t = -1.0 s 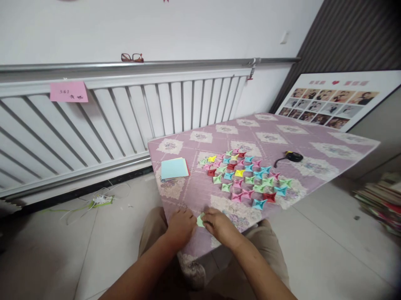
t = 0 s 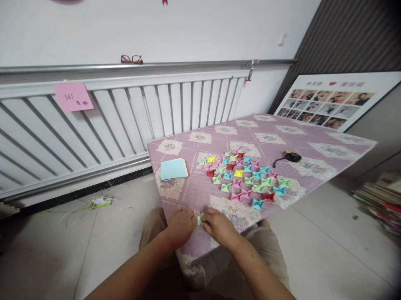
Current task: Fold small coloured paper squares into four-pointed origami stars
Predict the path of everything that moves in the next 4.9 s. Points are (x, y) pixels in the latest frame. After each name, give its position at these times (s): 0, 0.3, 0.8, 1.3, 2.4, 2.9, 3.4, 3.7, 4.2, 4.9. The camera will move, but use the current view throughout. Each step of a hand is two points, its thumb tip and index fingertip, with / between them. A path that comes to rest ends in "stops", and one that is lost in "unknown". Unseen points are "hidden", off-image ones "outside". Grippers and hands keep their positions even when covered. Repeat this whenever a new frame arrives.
light green folded paper: (200, 219) (199, 219) (200, 219) (199, 219) (199, 218) (198, 220) (197, 218) (201, 218) (203, 226) (202, 236)
left hand: (196, 223)/(193, 224) (196, 223)/(193, 224) (196, 223)/(193, 223) (195, 223)/(193, 223) (195, 221)/(193, 221) (195, 220)/(193, 222) (192, 220)/(195, 215) (197, 231)/(195, 205) (203, 234)/(202, 217) (202, 232)/(196, 236)
right hand: (204, 224)/(204, 227) (204, 223)/(204, 227) (203, 223)/(204, 227) (203, 222)/(204, 227) (201, 219)/(203, 222) (203, 220)/(201, 222) (204, 219)/(202, 221) (208, 215)/(205, 219) (206, 222)/(207, 228) (207, 239)/(204, 240)

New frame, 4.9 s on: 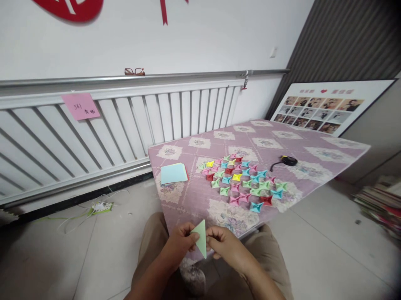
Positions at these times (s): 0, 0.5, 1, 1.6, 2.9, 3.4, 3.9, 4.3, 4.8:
light green folded paper: (200, 238) (199, 242) (200, 241) (203, 242) (211, 236) (206, 242) (204, 240) (203, 238) (202, 244)
left hand: (200, 234)/(195, 238) (198, 238)/(196, 240) (200, 237)/(195, 241) (202, 239)/(200, 243) (207, 250)/(207, 238) (203, 238)/(203, 226) (201, 238)/(204, 224) (200, 235)/(206, 226) (196, 239)/(206, 228)
right hand: (206, 240)/(202, 241) (204, 242)/(203, 248) (206, 244)/(199, 237) (206, 239)/(208, 249) (214, 238)/(212, 245) (212, 239)/(208, 233) (211, 238)/(205, 240) (211, 241)/(203, 238) (207, 244)/(200, 247)

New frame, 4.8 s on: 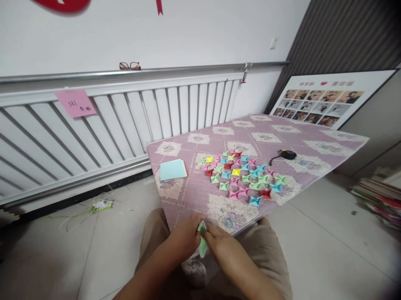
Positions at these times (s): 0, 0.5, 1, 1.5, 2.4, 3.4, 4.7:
light green folded paper: (202, 238) (202, 239) (206, 248) (211, 252) (209, 243) (208, 224) (210, 233)
left hand: (196, 233)/(206, 222) (198, 235)/(207, 225) (202, 242)/(208, 250) (209, 252)/(204, 248) (208, 242)/(204, 240) (213, 233)/(207, 216) (205, 239)/(207, 245)
right hand: (207, 237)/(200, 240) (205, 242)/(205, 244) (209, 256)/(211, 258) (212, 255)/(214, 258) (214, 246)/(205, 244) (211, 228)/(211, 233) (216, 226)/(217, 234)

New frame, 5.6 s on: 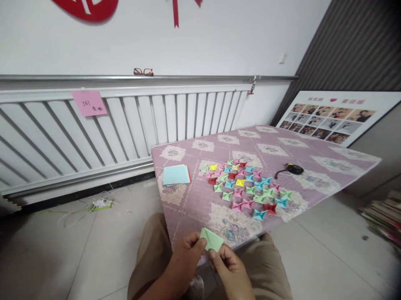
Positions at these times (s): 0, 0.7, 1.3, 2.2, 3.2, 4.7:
light green folded paper: (211, 240) (208, 239) (213, 250) (212, 258) (216, 259) (214, 252)
left hand: (207, 239)/(206, 249) (211, 241)/(211, 247) (217, 254)/(217, 259) (214, 259)/(214, 267) (212, 253)/(209, 251) (216, 258)/(215, 259)
right hand: (211, 248)/(215, 262) (215, 247)/(216, 255) (219, 247)/(218, 245) (216, 254)/(212, 251) (217, 249)/(215, 251) (217, 238)/(220, 243)

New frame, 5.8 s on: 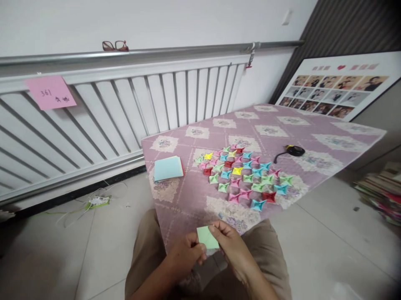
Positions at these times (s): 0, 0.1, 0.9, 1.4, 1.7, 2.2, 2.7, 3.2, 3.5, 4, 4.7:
light green folded paper: (208, 238) (208, 232) (203, 223) (202, 223) (204, 223) (203, 222) (204, 224) stops
left hand: (205, 247)/(204, 251) (205, 242)/(205, 247) (204, 247)/(207, 235) (206, 247)/(209, 234) (205, 248)/(209, 234) (206, 247)/(210, 235) (201, 227)/(203, 227) (201, 226)/(200, 219) (199, 222)/(201, 217) stops
right hand: (210, 224)/(210, 229) (209, 220)/(214, 232) (204, 214)/(205, 222) (205, 214)/(206, 217) (212, 221)/(211, 225) (210, 224)/(209, 227) (210, 222)/(211, 227) (209, 221)/(208, 219) (210, 220)/(208, 220) (209, 220)/(208, 220) (208, 221)/(210, 223)

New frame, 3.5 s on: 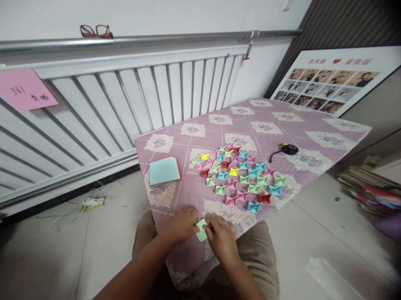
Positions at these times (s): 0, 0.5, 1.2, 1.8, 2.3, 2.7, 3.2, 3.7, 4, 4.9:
light green folded paper: (202, 230) (201, 231) (201, 231) (201, 231) (202, 229) (202, 229) (201, 230) (201, 234) (200, 238) (203, 236)
left hand: (197, 228)/(198, 223) (195, 225)/(199, 222) (197, 226)/(198, 225) (196, 226)/(198, 225) (196, 227)/(198, 222) (197, 231)/(197, 226) (195, 232)/(197, 226) (193, 234)/(196, 234) (189, 239)/(196, 237) (195, 235)/(198, 231)
right hand: (207, 226)/(206, 225) (206, 226)/(206, 225) (206, 227)/(207, 228) (205, 227)/(207, 225) (206, 226)/(205, 222) (209, 233)/(205, 222) (209, 232)/(206, 224) (208, 234)/(207, 237) (210, 239)/(206, 240) (208, 235)/(208, 232)

